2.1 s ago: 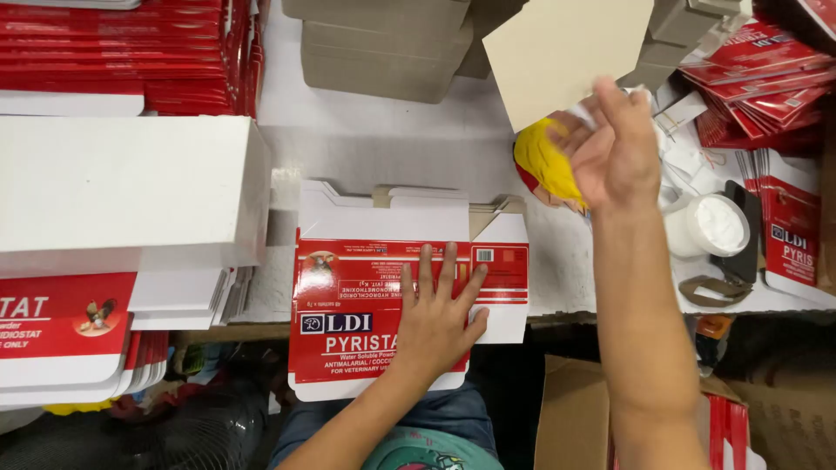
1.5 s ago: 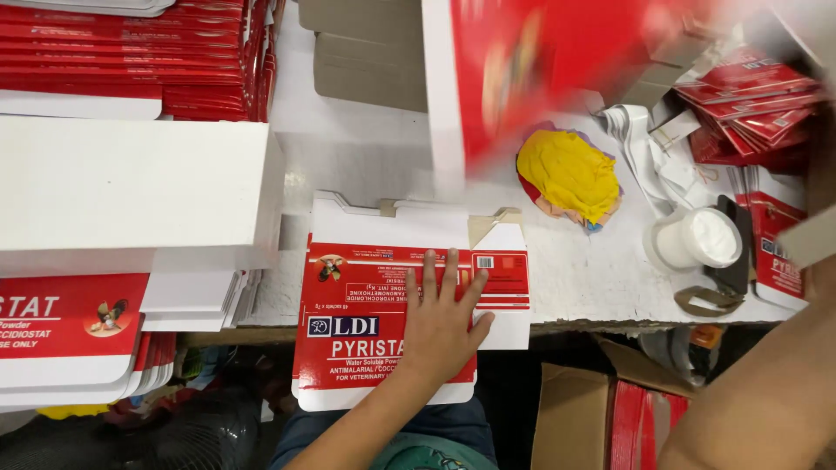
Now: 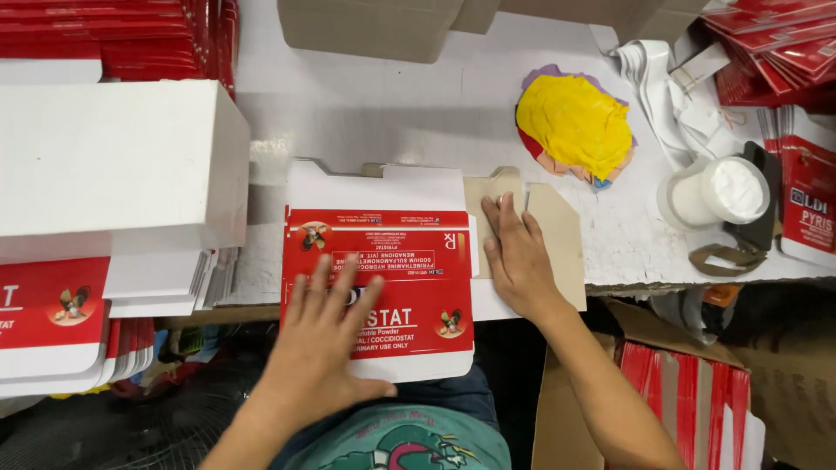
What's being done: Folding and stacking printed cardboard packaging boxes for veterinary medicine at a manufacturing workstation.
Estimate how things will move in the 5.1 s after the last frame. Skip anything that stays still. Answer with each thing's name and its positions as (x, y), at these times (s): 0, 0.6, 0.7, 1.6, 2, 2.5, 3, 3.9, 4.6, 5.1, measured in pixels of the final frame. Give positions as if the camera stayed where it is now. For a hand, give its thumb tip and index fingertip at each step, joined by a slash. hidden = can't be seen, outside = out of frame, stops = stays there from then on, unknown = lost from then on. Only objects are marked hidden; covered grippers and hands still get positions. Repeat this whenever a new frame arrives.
red and white printed carton blank: (411, 272) (406, 279) (406, 279) (406, 279) (406, 279) (406, 279) (406, 279) (393, 281) (395, 273) (395, 272)
left hand: (397, 397)/(395, 291) (373, 408)/(360, 302) (376, 415)/(362, 307) (379, 411)/(364, 308) (381, 407)/(363, 301) (380, 409)/(361, 305) (379, 405)/(360, 304) (372, 403)/(358, 300) (375, 396)/(363, 298) (383, 395)/(366, 294)
right hand: (489, 240)/(510, 191) (677, 224)/(740, 185) (704, 225)/(761, 197) (775, 226)/(771, 197) (590, 255)/(570, 233) (495, 250)/(478, 238) (508, 300)/(481, 281) (482, 268)/(502, 214) (484, 259)/(500, 207) (479, 261)/(501, 206)

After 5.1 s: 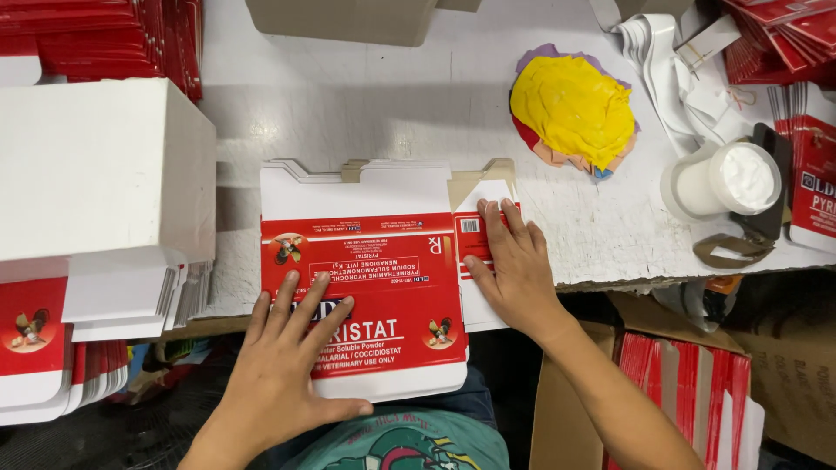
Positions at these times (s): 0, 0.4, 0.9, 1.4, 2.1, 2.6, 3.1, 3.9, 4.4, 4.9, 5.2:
red and white printed carton blank: (381, 277) (380, 281) (381, 277) (379, 275) (379, 274) (374, 296) (374, 296) hidden hidden hidden hidden
red and white printed carton blank: hidden hidden hidden hidden hidden outside outside (379, 286) stops
left hand: (370, 406)/(350, 303) (477, 309)/(453, 253) (431, 402)/(421, 392) (467, 311)/(451, 264) (406, 290)/(408, 269) (466, 294)/(465, 253) (459, 289)/(453, 246) (376, 421)/(377, 313) (385, 422)/(367, 337) stops
right hand: (470, 261)/(492, 204) (467, 264)/(488, 206) (467, 262)/(488, 205) (469, 259)/(491, 204) (467, 258)/(487, 203) (492, 238)/(524, 175) outside (480, 303)/(511, 224) (476, 262)/(455, 235) (474, 257)/(447, 235) (482, 291)/(454, 268)

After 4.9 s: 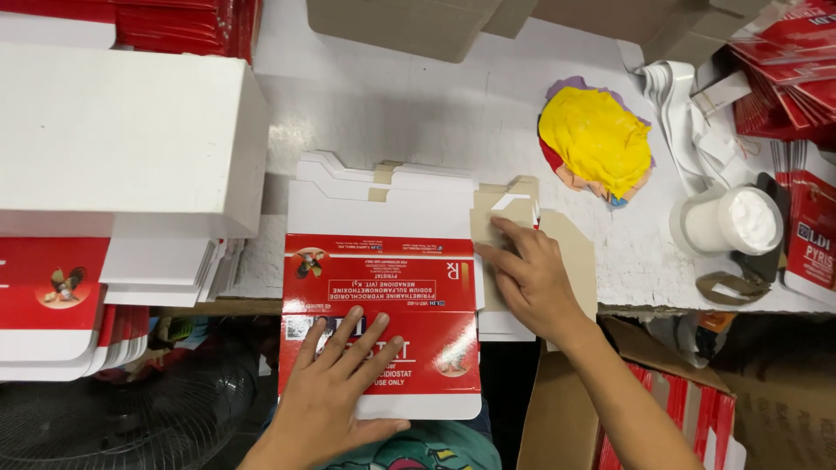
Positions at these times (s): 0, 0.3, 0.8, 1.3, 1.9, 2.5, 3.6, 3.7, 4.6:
red and white printed carton blank: (411, 294) (411, 294) (415, 291) (411, 287) (413, 280) (398, 289) (405, 281) (405, 282) (395, 299)
left hand: (407, 425)/(395, 342) (409, 422)/(396, 339) (410, 416)/(398, 332) (409, 410)/(399, 329) (405, 409)/(394, 318) (362, 326)/(338, 260) (359, 331)/(341, 262) (358, 332)/(339, 263) (479, 297)/(479, 245)
right hand: (502, 273)/(480, 249) (508, 307)/(483, 282) (612, 274)/(621, 240) (505, 262)/(481, 237) (588, 291)/(585, 253) (494, 280)/(509, 227) (482, 299)/(514, 223) (480, 307)/(512, 224) (491, 297)/(524, 224)

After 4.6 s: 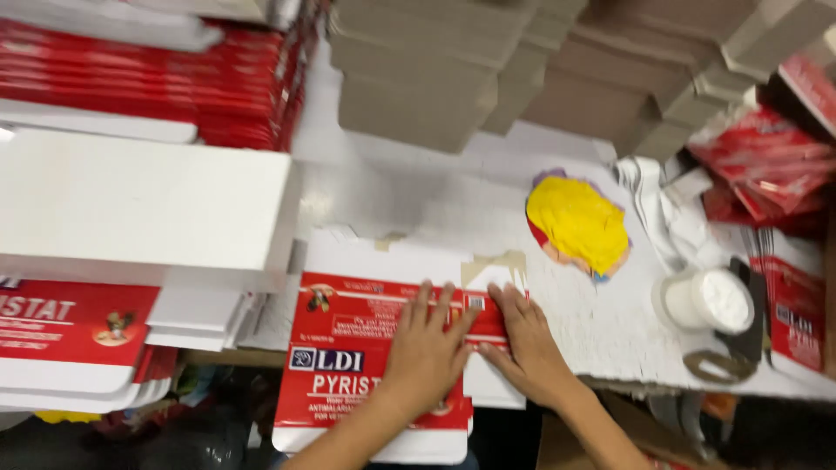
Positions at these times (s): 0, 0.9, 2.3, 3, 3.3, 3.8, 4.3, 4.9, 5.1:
red and white printed carton blank: hidden outside (412, 352) (412, 352) (412, 352) (412, 352) (414, 341) (400, 339) (400, 336)
left hand: (471, 347)/(470, 300) (458, 340)/(464, 300) (383, 425)/(401, 391) (411, 468)/(402, 385) (410, 468)/(402, 386) (408, 465)/(399, 385) (403, 446)/(396, 364) (365, 372)/(349, 311) (366, 373)/(350, 310)
right hand: (482, 348)/(507, 281) outside (719, 332)/(752, 313) (509, 347)/(490, 321) (498, 333)/(480, 313) (501, 368)/(478, 342) (604, 336)/(611, 291) (484, 337)/(500, 290) (484, 333)/(502, 285)

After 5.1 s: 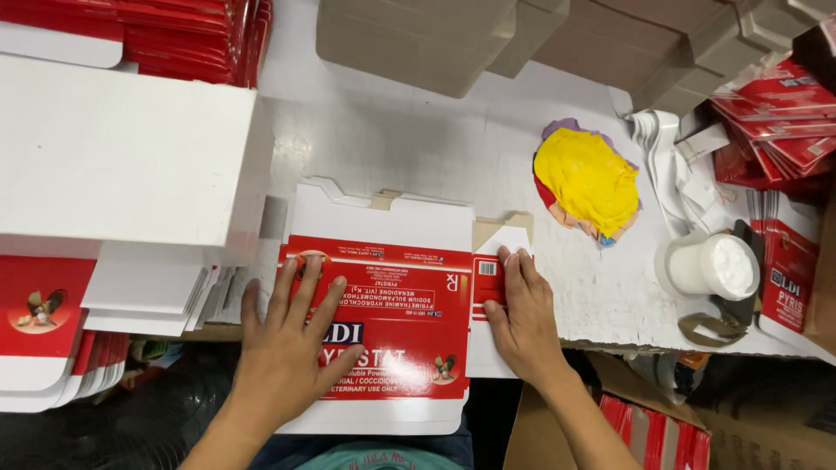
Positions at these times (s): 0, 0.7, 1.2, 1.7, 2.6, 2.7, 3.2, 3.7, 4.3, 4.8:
red and white printed carton blank: hidden hidden hidden outside (442, 327) (426, 334) stops
left hand: (358, 349)/(338, 278) (386, 334)/(360, 264) (477, 332)/(481, 278) (473, 345)/(479, 292) (406, 379)/(421, 342) (390, 377)/(401, 351) (378, 385)/(391, 363) (383, 413)/(392, 364) (413, 452)/(403, 366) (412, 449)/(402, 364)
right hand: (490, 302)/(514, 251) (481, 299)/(505, 246) (497, 295)/(525, 241) outside (593, 363)/(628, 311) (675, 323)/(733, 285) (727, 291)/(775, 269) (756, 336)/(742, 303) (520, 294)/(502, 273) (525, 307)/(505, 288)

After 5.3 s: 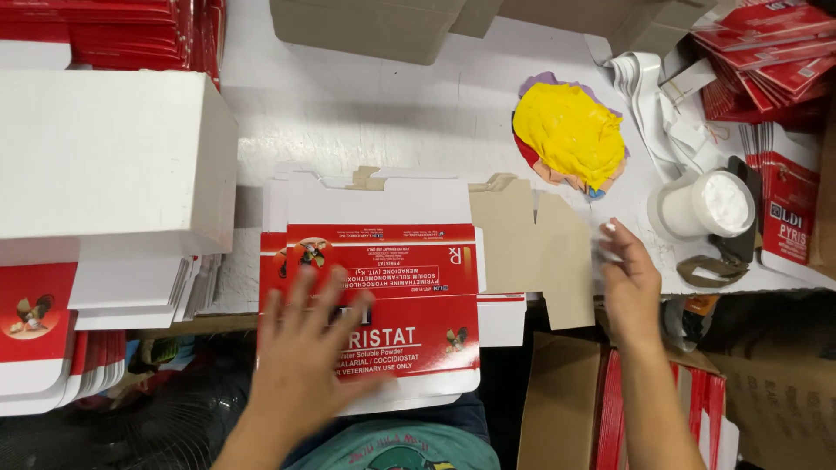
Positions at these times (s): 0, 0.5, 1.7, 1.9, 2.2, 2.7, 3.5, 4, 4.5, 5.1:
red and white printed carton blank: (411, 287) (395, 288) (392, 289) (389, 298) (389, 298) (389, 298) (389, 298) (387, 309) (418, 315) (469, 262)
stack of folded red and white cartons: (387, 292) (387, 292) (387, 292) (387, 292) (387, 292) (387, 292) (387, 292) (387, 292) (422, 321) (477, 258)
left hand: (388, 379)/(366, 296) (352, 323)/(323, 256) (490, 296)/(485, 236) (490, 296)/(485, 237) (490, 296)/(485, 236) (490, 302)/(486, 242) (494, 316)/(479, 230) (471, 372)/(442, 296) (333, 314)/(275, 271) (306, 293)/(299, 258)
right hand: (606, 268)/(607, 226) (494, 273)/(503, 222) (528, 262)/(565, 213) (651, 248)/(708, 214) (682, 254)/(727, 227) (577, 192)/(602, 159) (515, 256)/(546, 207) (503, 264)/(535, 217) (530, 270)/(584, 209) (635, 268)/(733, 196)

